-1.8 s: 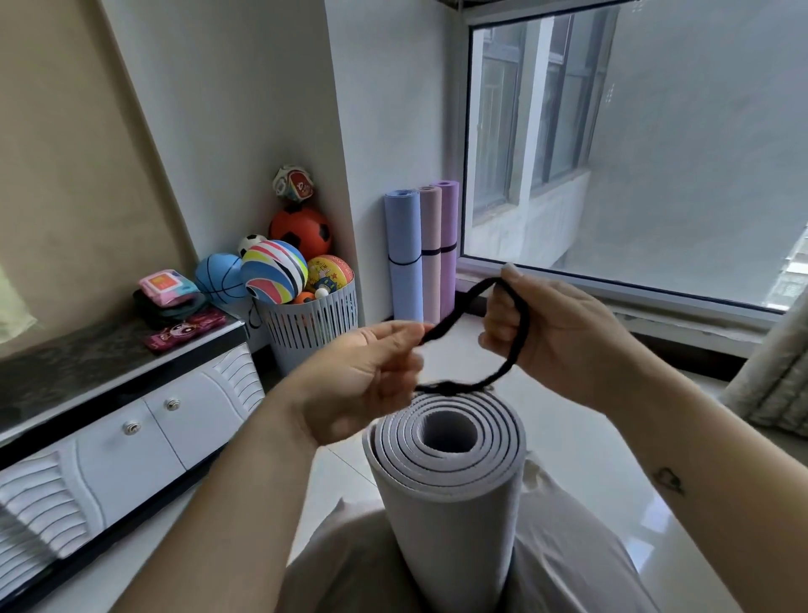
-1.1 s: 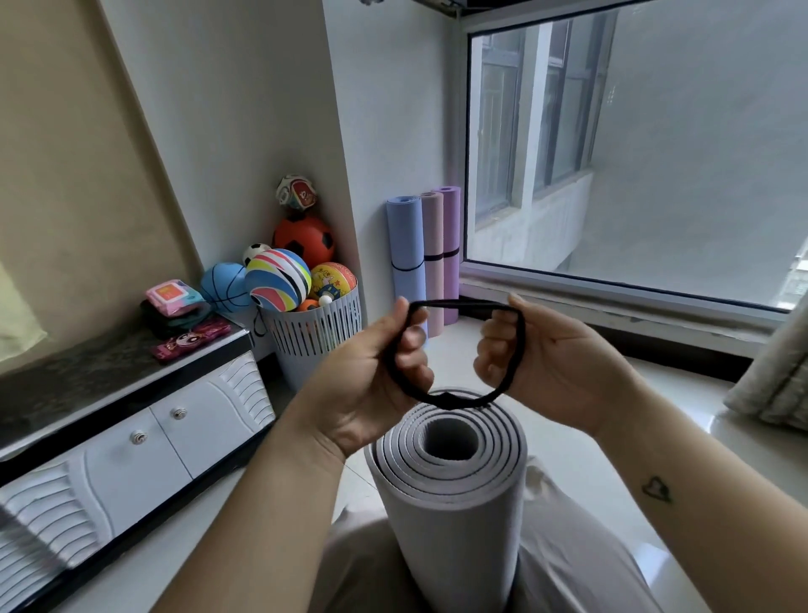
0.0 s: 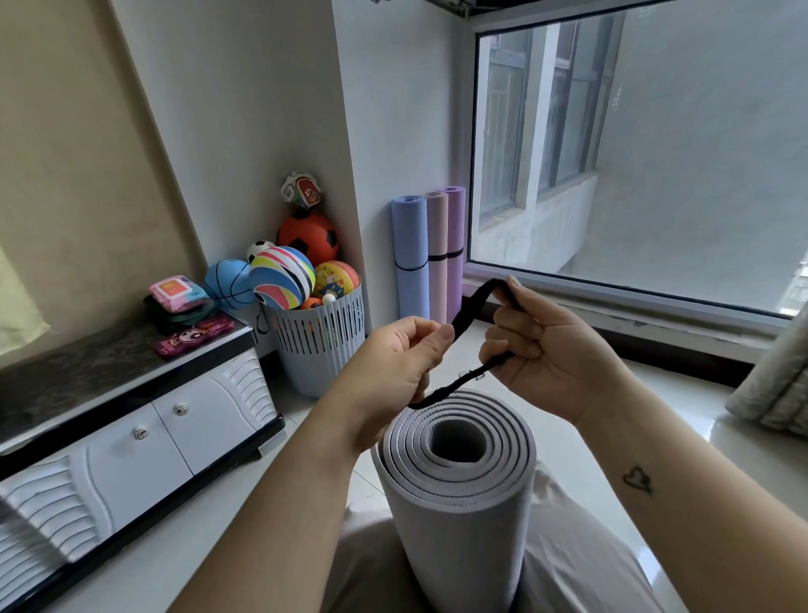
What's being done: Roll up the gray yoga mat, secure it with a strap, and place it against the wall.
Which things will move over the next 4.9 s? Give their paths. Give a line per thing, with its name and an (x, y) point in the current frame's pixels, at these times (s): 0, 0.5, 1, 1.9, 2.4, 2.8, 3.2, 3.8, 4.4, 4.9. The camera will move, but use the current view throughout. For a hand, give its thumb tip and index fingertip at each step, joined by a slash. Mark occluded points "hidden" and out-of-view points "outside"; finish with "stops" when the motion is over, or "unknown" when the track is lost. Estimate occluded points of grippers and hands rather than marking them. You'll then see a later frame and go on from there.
black elastic strap loop: (465, 343) (446, 345) (470, 343) (432, 320) (467, 351) (463, 372) (460, 378) (461, 354) (480, 395) (458, 436)
left hand: (450, 326)/(450, 342) (367, 285)/(390, 309) (410, 295)/(421, 314) (330, 307)/(334, 295) (373, 332)/(372, 297) (407, 383)/(412, 359) (397, 358)/(421, 354) (396, 354)/(433, 349) (456, 417)/(439, 408) (439, 455)/(418, 449)
right hand: (507, 277)/(504, 290) (524, 301)/(540, 335) (521, 319)/(531, 338) (532, 289)/(533, 309) (554, 309)/(550, 330) (513, 316)/(520, 348) (477, 354)/(477, 335) (480, 331)/(485, 323) (461, 348)/(471, 338) (472, 450)/(481, 439)

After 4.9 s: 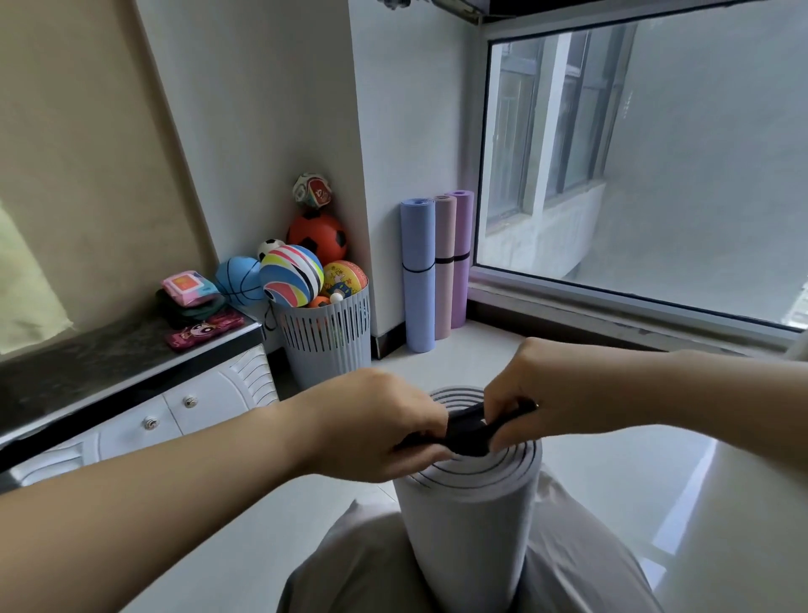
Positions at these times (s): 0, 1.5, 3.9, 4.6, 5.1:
black elastic strap loop: (467, 430) (447, 505) (464, 473) (460, 512) (473, 552)
left hand: (448, 447)/(428, 441) (434, 572)/(404, 453) (404, 497)/(430, 449) (401, 535)/(417, 482) (426, 531)/(425, 521)
right hand: (481, 443)/(489, 434) (601, 603)/(596, 575) (519, 507)/(492, 453) (516, 554)/(475, 476) (514, 554)/(498, 459)

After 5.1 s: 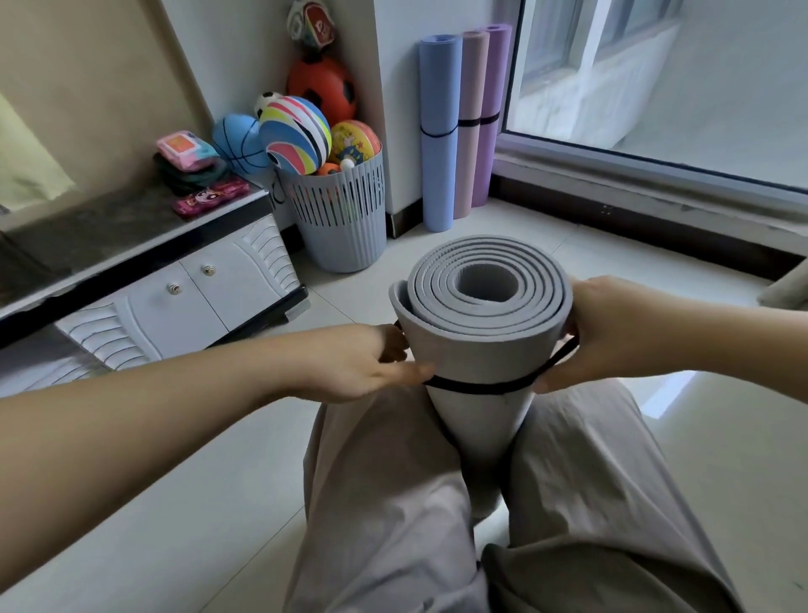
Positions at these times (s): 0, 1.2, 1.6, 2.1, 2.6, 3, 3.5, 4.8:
rolled gray yoga mat: (482, 373) (482, 373) (482, 373) (482, 373) (482, 373) (468, 335) (472, 345) (417, 100)
black elastic strap loop: (485, 387) (482, 396) (491, 442) (481, 445) (467, 434) (455, 428) (466, 418) (418, 146)
left hand: (440, 366)/(438, 362) (404, 413)/(434, 380) (422, 463)/(450, 430) (434, 441)/(458, 414) (403, 344)/(421, 348) (427, 228)/(413, 223) (445, 242)/(411, 230) (416, 82)/(395, 76)
right hand: (526, 388)/(517, 308) (572, 382)/(546, 373) (580, 440)/(535, 426) (543, 437)/(519, 434) (515, 420)/(503, 430) (503, 415)/(486, 418) (509, 321)/(508, 197) (431, 123)/(427, 91)

